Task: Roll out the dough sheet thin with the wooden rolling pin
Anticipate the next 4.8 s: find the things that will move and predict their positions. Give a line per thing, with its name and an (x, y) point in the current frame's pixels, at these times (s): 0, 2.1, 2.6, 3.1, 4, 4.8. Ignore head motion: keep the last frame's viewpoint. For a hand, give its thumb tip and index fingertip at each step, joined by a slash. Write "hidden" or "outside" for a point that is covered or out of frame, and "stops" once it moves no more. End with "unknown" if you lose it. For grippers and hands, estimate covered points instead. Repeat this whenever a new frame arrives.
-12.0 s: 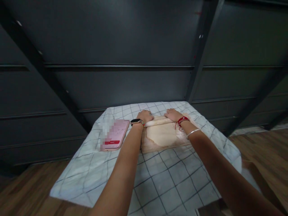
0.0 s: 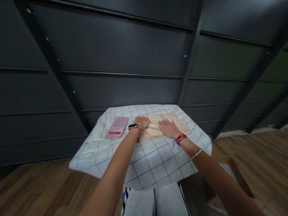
right hand: (159, 126)/(159, 123) (159, 122)/(160, 119) (160, 119)/(160, 119) (158, 124)/(160, 125) (157, 129)/(157, 125) (157, 125)/(156, 123)

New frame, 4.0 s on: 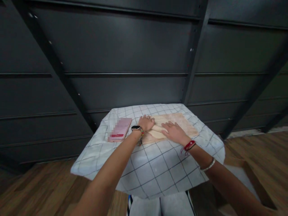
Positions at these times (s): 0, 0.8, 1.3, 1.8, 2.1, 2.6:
right hand: (162, 131)/(162, 126) (161, 127)/(161, 124) (155, 140)/(158, 128) (159, 132)/(160, 126) (160, 127)/(161, 126) (160, 131)/(159, 127)

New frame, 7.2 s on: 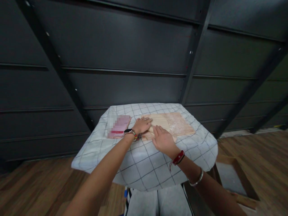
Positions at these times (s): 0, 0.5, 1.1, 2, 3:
left hand: (150, 123)/(152, 120) (150, 122)/(151, 121) (153, 119)/(154, 118) (148, 123)/(149, 122) (154, 119)/(154, 117)
right hand: (153, 138)/(153, 127) (154, 139)/(154, 127) (156, 127)/(156, 124) (151, 139)/(152, 128) (156, 125)/(155, 125)

